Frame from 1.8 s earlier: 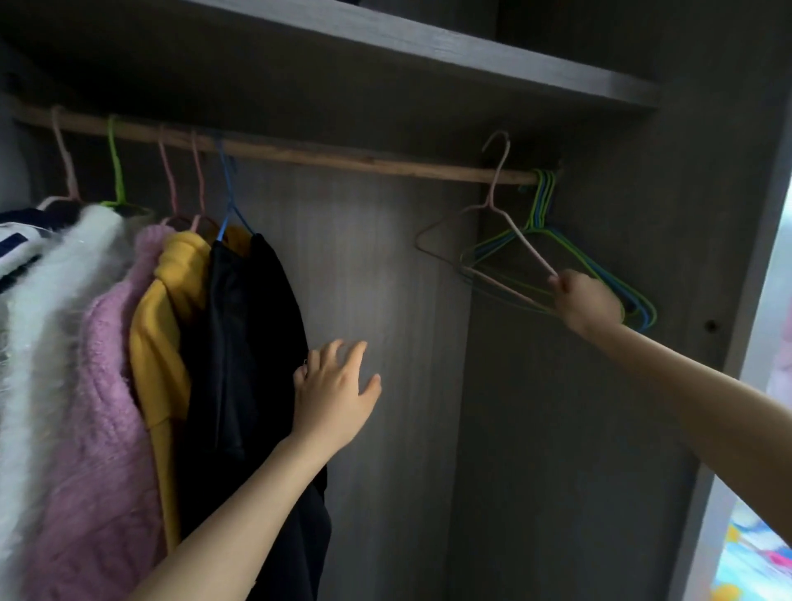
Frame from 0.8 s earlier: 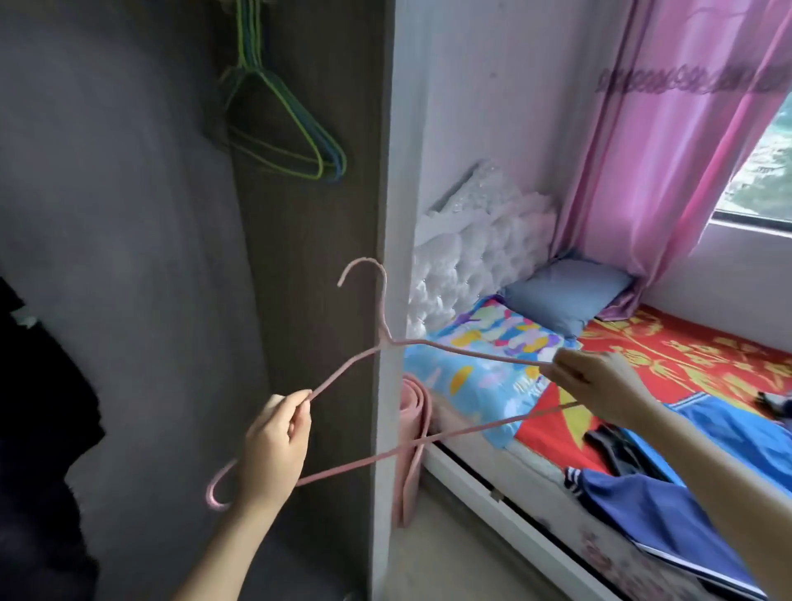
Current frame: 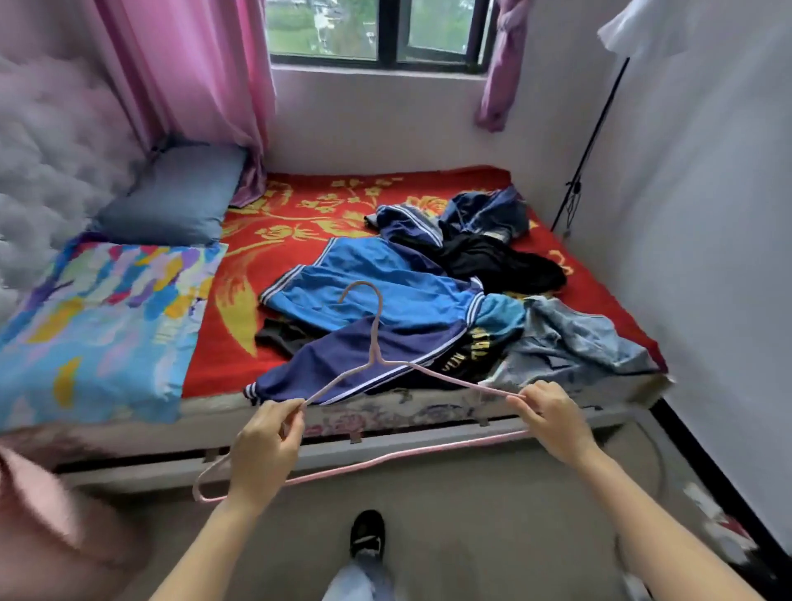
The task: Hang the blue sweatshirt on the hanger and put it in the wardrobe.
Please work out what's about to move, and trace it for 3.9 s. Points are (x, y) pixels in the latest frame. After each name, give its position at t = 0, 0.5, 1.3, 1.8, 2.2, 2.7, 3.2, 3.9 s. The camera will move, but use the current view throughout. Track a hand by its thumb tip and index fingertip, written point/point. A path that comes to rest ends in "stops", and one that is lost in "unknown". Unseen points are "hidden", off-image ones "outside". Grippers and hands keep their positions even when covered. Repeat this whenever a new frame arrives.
pink wire hanger: (376, 372) (436, 288) (535, 279) (554, 305) (537, 306) stops
blue and navy sweatshirt jacket with white stripes: (371, 310) (371, 310) (371, 310) (371, 310) (371, 310) (371, 310) (382, 299) (374, 285)
left hand: (295, 422)/(301, 407) (380, 303)/(383, 298) (475, 287)/(475, 279) (462, 333)/(450, 330) (463, 334)/(447, 323) (465, 341)/(450, 329) (461, 345)/(461, 332) (389, 272)/(391, 271)
right hand: (508, 397)/(519, 410) (528, 315)/(533, 326) (528, 262)/(534, 276) (544, 286)/(548, 295) (517, 299)/(516, 291) (482, 306)/(469, 300) (482, 298)/(478, 303) (447, 253)/(452, 258)

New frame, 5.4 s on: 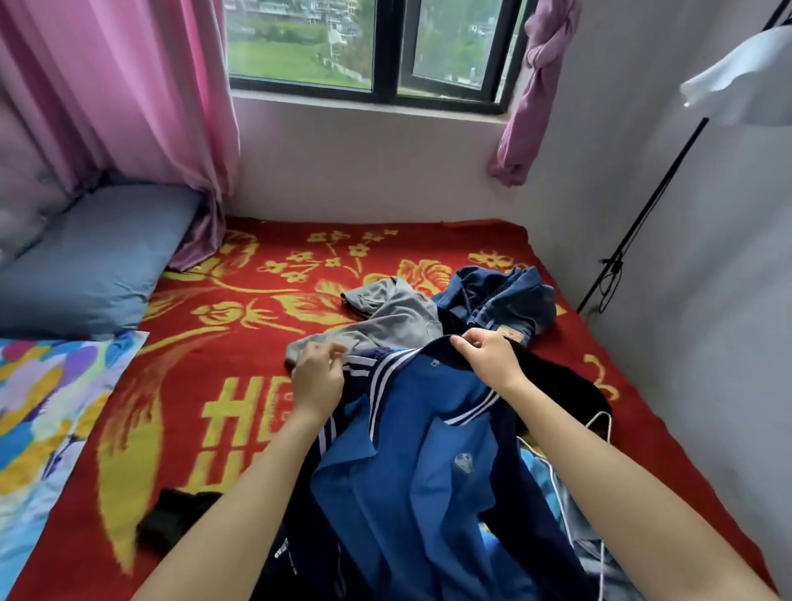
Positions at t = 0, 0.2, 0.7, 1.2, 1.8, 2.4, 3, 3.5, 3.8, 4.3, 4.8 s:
pink wire hanger: (569, 471) (569, 471) (569, 471) (575, 474) (559, 487) (555, 490) (597, 455) (519, 430) (480, 405) (478, 368) (473, 386)
blue and navy sweatshirt jacket with white stripes: (415, 477) (431, 493) (446, 482) (440, 528) (432, 537) (426, 547) (433, 533) (432, 512) (428, 488) (411, 477) (415, 487)
left hand: (335, 355)/(342, 351) (394, 412)/(366, 392) (397, 404)/(398, 417) (419, 423)/(426, 427) (445, 449)/(440, 434) (434, 445)/(426, 431) (416, 419)/(420, 408) (408, 394)/(418, 387) (451, 396)/(441, 383) (426, 351)/(407, 344) (412, 384)/(423, 367)
right hand: (451, 337)/(461, 356) (434, 331)/(438, 340) (503, 288)/(506, 298) (550, 459)/(548, 468) (567, 483)/(565, 485) (544, 477)/(541, 463) (556, 436)/(557, 437) (516, 389)/(526, 401) (499, 368)/(499, 389) (509, 329)/(513, 349) (498, 349)/(501, 367)

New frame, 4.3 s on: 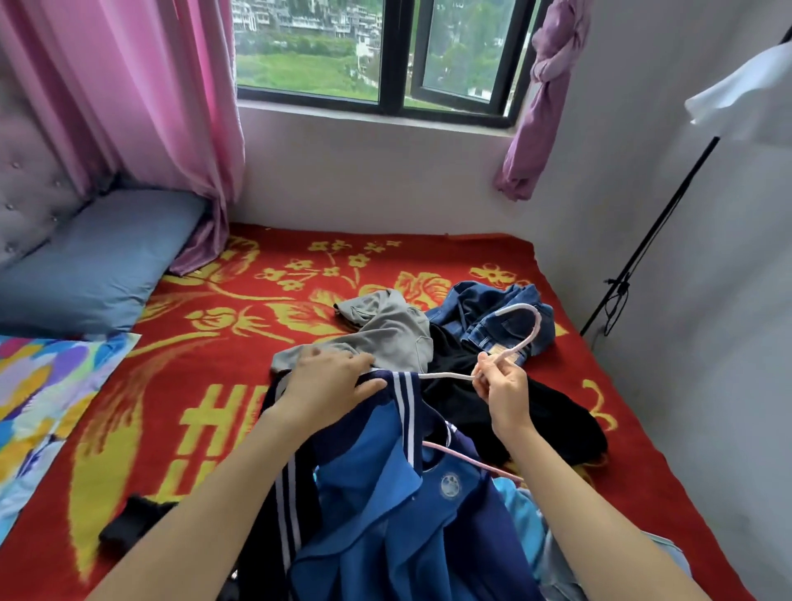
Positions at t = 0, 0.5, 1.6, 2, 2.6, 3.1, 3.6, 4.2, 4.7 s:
pink wire hanger: (452, 390) (460, 412) (448, 292) (392, 315) (370, 313) (293, 176) (284, 114) hidden outside
blue and navy sweatshirt jacket with white stripes: (377, 502) (388, 514) (359, 478) (369, 474) (379, 461) (378, 413) (359, 386) (319, 315) (243, 352)
left hand: (381, 374)/(365, 365) (364, 408)/(375, 391) (320, 305)/(322, 289) (278, 320)/(278, 298) (268, 339)/(280, 317) (214, 267)/(212, 248) (204, 197)/(202, 175) (111, 20)/(110, 29) (18, 104)/(22, 78)
right hand: (477, 354)/(476, 376) (461, 374)/(461, 395) (440, 429)/(449, 421) (530, 396)/(523, 388) (550, 309)/(545, 303) (644, 209)/(623, 216) (568, 204)/(567, 261) (581, 84)/(614, 136) (411, 194)/(442, 202)

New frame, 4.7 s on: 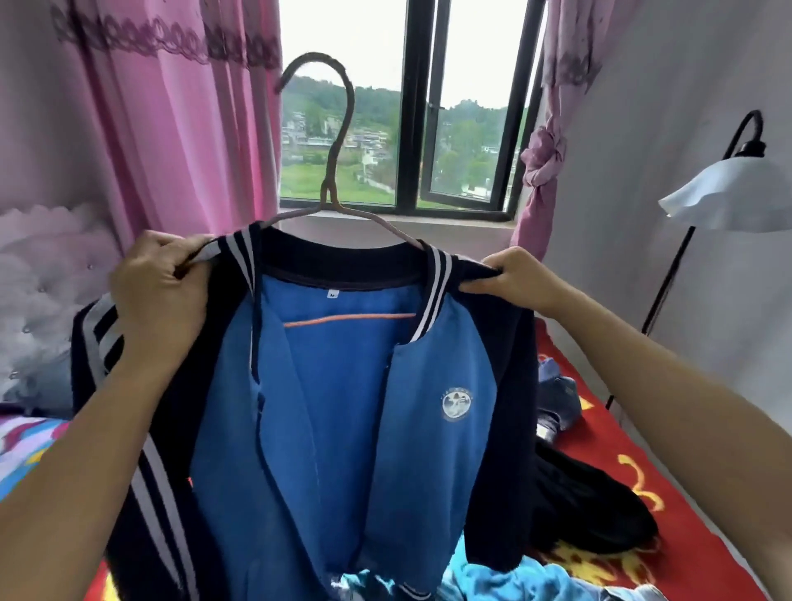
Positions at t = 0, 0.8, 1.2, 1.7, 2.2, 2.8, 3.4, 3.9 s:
blue and navy sweatshirt jacket with white stripes: (334, 415) outside hidden hidden hidden hidden hidden hidden
right hand: (456, 287)/(477, 292) outside unknown

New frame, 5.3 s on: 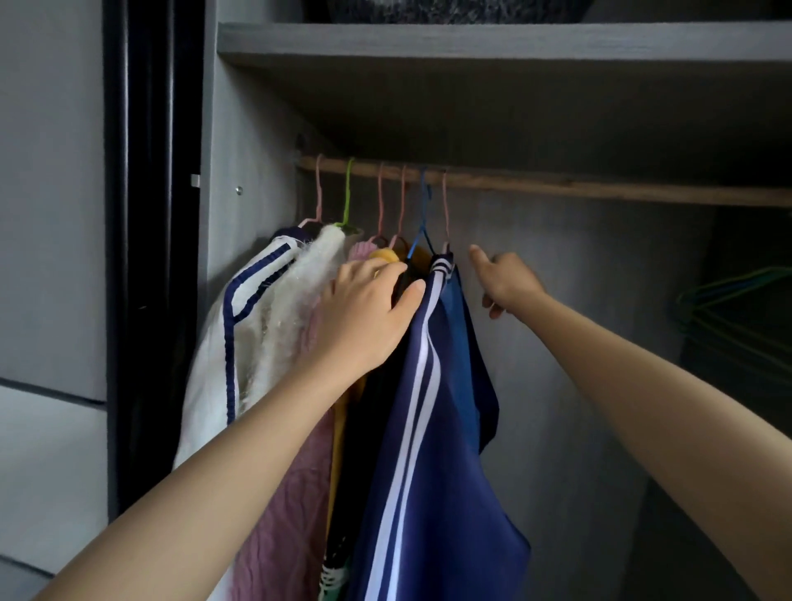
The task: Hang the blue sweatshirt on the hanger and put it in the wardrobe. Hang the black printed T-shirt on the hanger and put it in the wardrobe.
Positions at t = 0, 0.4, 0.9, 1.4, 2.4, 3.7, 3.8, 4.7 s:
lime green wire hanger: (755, 304) (755, 304) outside (791, 312) outside hidden hidden hidden
left hand: (415, 277)/(403, 261) (603, 330)/(583, 312) (744, 442)/(704, 414) (658, 446)/(633, 427) (679, 425)/(652, 389) unknown
right hand: (470, 243)/(479, 285) (708, 306)/(721, 322) outside outside outside unknown

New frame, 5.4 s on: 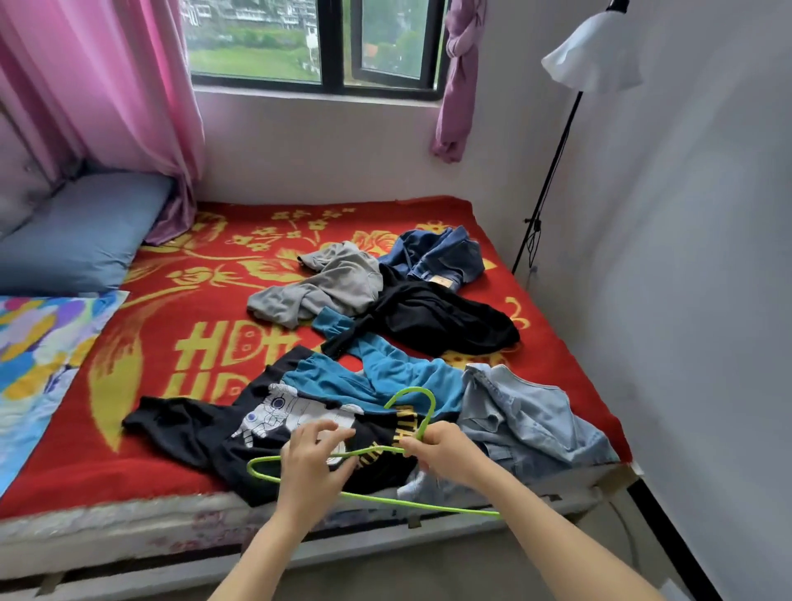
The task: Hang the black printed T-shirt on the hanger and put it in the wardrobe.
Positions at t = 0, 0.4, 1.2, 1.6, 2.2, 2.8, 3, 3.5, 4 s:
lime green wire hanger: (402, 465) (449, 399) (447, 352) (462, 332) (472, 368) (460, 347) (418, 289) (341, 151) (352, 165)
black and teal printed shirt: (316, 415) (316, 415) (316, 415) (316, 415) (316, 415) (336, 395) (340, 369) (323, 294) (302, 280)
left hand: (353, 466)/(354, 438) (350, 422)/(345, 404) (317, 390)/(313, 384) (343, 368)/(340, 366) (352, 392)/(349, 389) (353, 383)/(350, 380) (358, 347)/(347, 341) (312, 242)/(319, 230) (283, 174)/(288, 165)
right hand: (399, 439)/(409, 462) (447, 385)/(468, 395) (445, 341)/(436, 339) (462, 337)/(453, 341) (435, 383)/(451, 379) (447, 347)/(445, 342) (415, 298)/(414, 288) (342, 160)/(347, 146) (343, 163)/(348, 155)

